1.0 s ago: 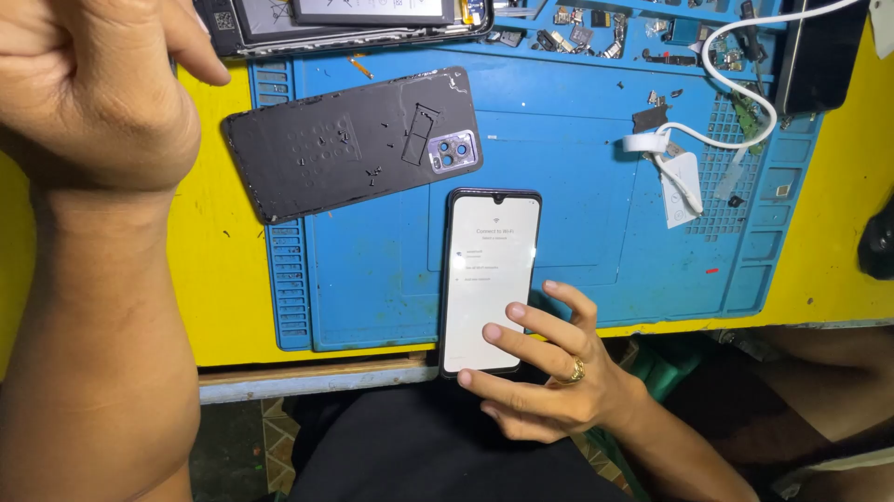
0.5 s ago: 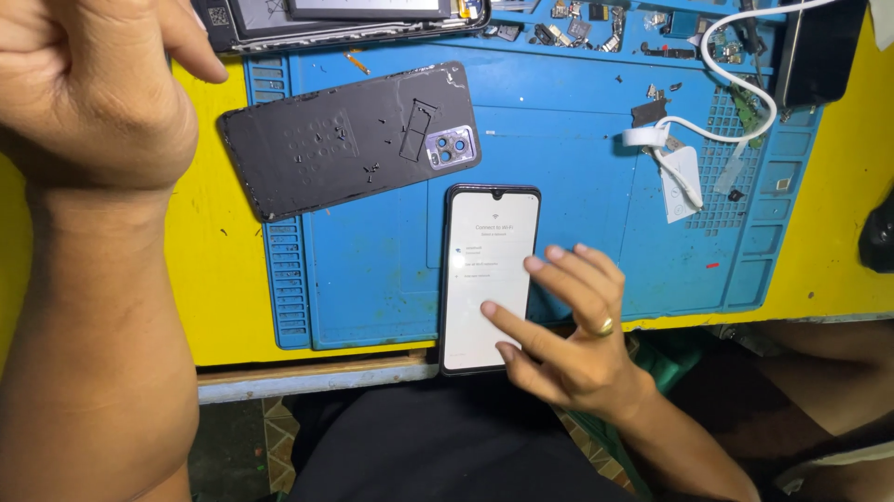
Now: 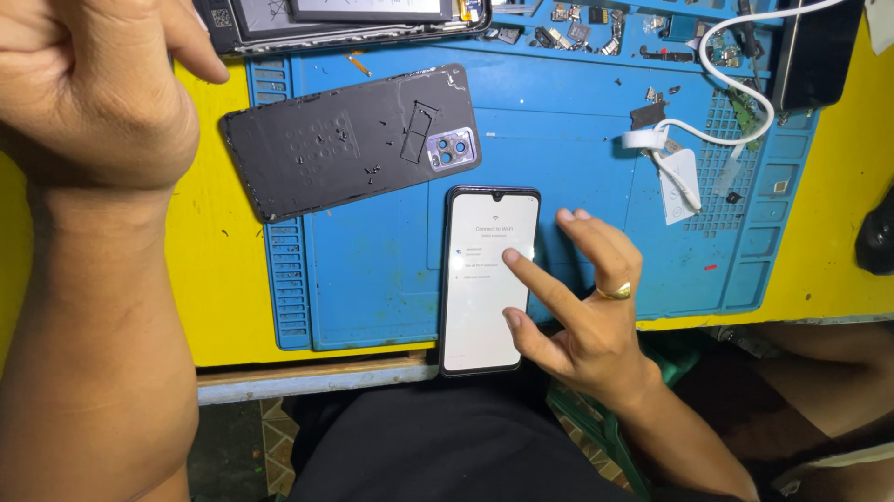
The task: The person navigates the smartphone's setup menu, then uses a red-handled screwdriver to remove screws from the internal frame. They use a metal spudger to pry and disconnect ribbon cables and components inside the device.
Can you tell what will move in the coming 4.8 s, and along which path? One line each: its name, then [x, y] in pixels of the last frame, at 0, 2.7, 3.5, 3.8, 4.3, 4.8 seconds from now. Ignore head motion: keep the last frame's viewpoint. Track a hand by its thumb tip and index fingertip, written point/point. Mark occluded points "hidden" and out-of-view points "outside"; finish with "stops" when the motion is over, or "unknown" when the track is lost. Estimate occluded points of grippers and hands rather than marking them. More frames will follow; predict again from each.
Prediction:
right hand: [508, 305]/[510, 256] [534, 326]/[515, 317] [540, 314]/[529, 302] [536, 314]/[527, 300] [540, 314]/[527, 297] [550, 313]/[531, 297]

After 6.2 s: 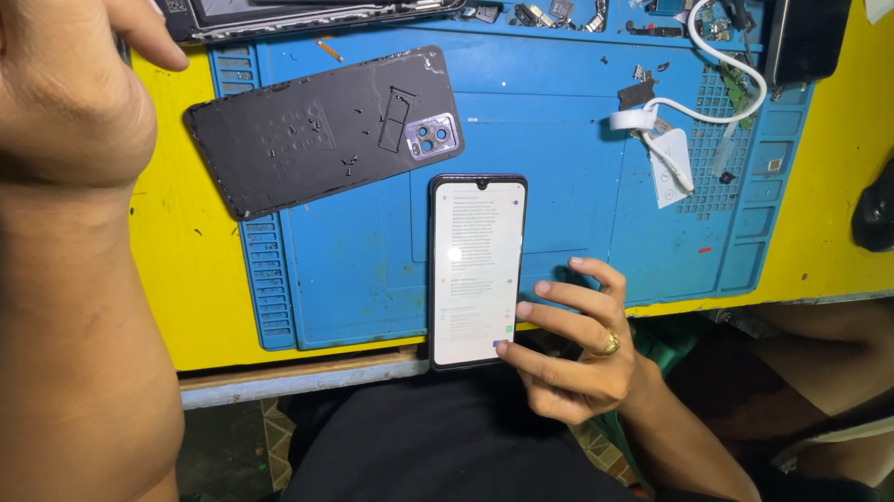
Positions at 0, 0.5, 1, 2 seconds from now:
right hand: [530, 363]/[502, 350] [534, 363]/[504, 350] [535, 358]/[506, 349] [538, 236]/[520, 201]

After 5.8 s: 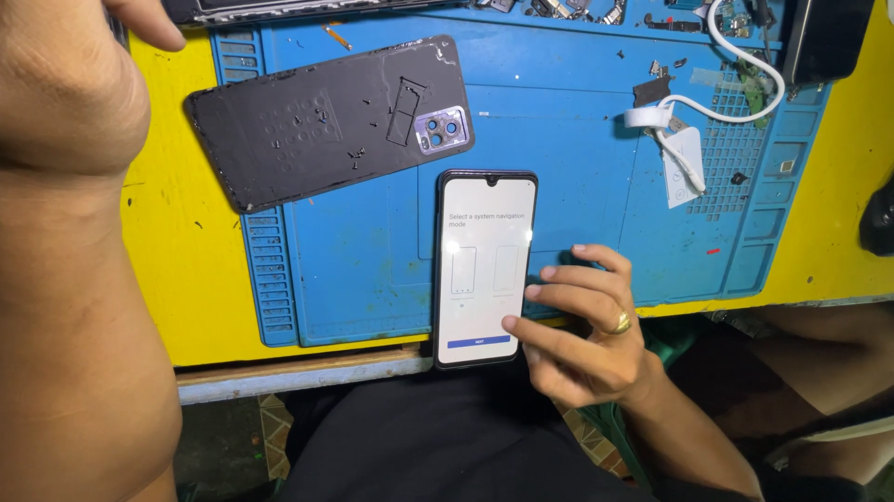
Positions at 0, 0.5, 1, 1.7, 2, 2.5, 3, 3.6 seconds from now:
dark smartphone with back cover removed: [483, 269] [483, 269] [483, 269] [483, 269] [483, 269] [483, 269] [509, 251] [598, 175]
right hand: [536, 336]/[510, 322] [537, 339]/[514, 316] [541, 347]/[518, 326] [637, 280]/[620, 257] [638, 293]/[635, 243] [622, 309]/[614, 249] [616, 302]/[532, 267] [705, 191]/[589, 156]

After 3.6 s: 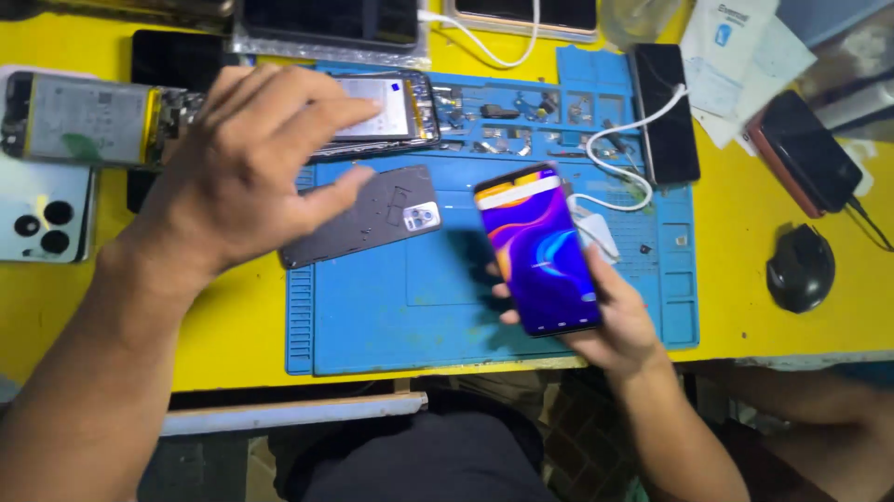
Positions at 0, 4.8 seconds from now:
dark smartphone with back cover removed: [538, 251] [451, 319]
left hand: [363, 171]/[368, 111] [315, 240]/[315, 229]
right hand: [587, 243]/[519, 232] [865, 41]/[881, 5]

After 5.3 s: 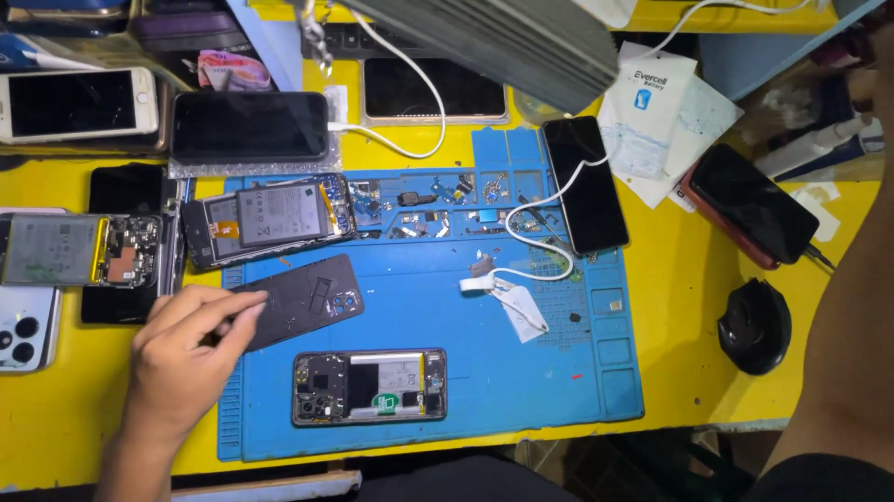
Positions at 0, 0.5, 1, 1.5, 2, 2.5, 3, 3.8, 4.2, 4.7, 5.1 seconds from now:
red-handled screwdriver: hidden [550, 316] [434, 306] [364, 363] [332, 371] [329, 372] [326, 367] [327, 368] [322, 367] [330, 385] [324, 392]
left hand: [259, 312]/[261, 298] [388, 343]/[392, 337] [379, 339]/[378, 334] [340, 362]/[336, 358] [330, 357]/[340, 359] [329, 358]/[331, 368] [265, 293]/[254, 319] [310, 309]/[292, 309] [336, 363]/[324, 358] [342, 367]/[329, 368] [337, 379]/[338, 378]

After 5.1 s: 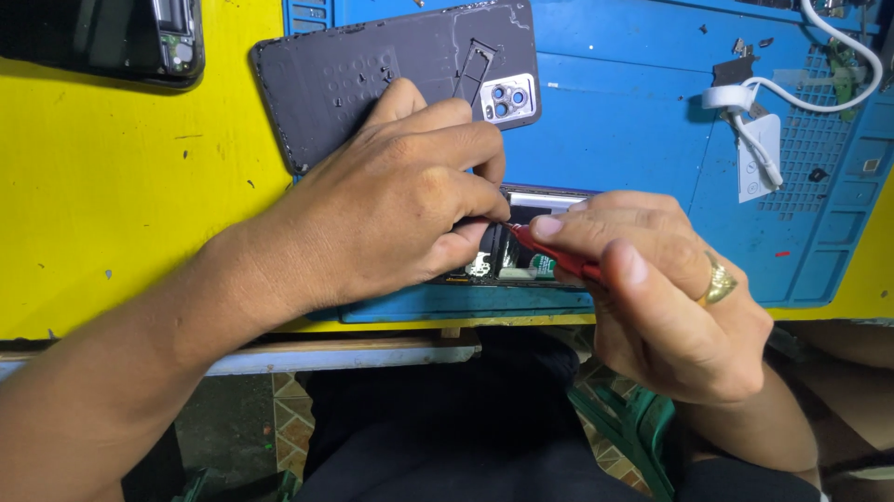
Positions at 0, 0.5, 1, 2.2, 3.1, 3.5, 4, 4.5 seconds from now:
red-handled screwdriver: [570, 259] [551, 262] [555, 249] [546, 244] [576, 315] [556, 317] [552, 303] [539, 299]
left hand: [487, 226]/[489, 225] [485, 216]/[494, 219] [408, 91]/[378, 118] [431, 91]/[425, 87] [491, 255]/[484, 266] [478, 262]/[486, 268] [379, 84]/[358, 108] [415, 88]/[414, 133]
right hand: [591, 254]/[616, 247] [544, 268]/[566, 264] [595, 258]/[599, 238] [587, 267]/[581, 230] [577, 309]/[640, 321] [576, 341]/[571, 327] [570, 330]/[579, 295] [544, 327]/[556, 299]

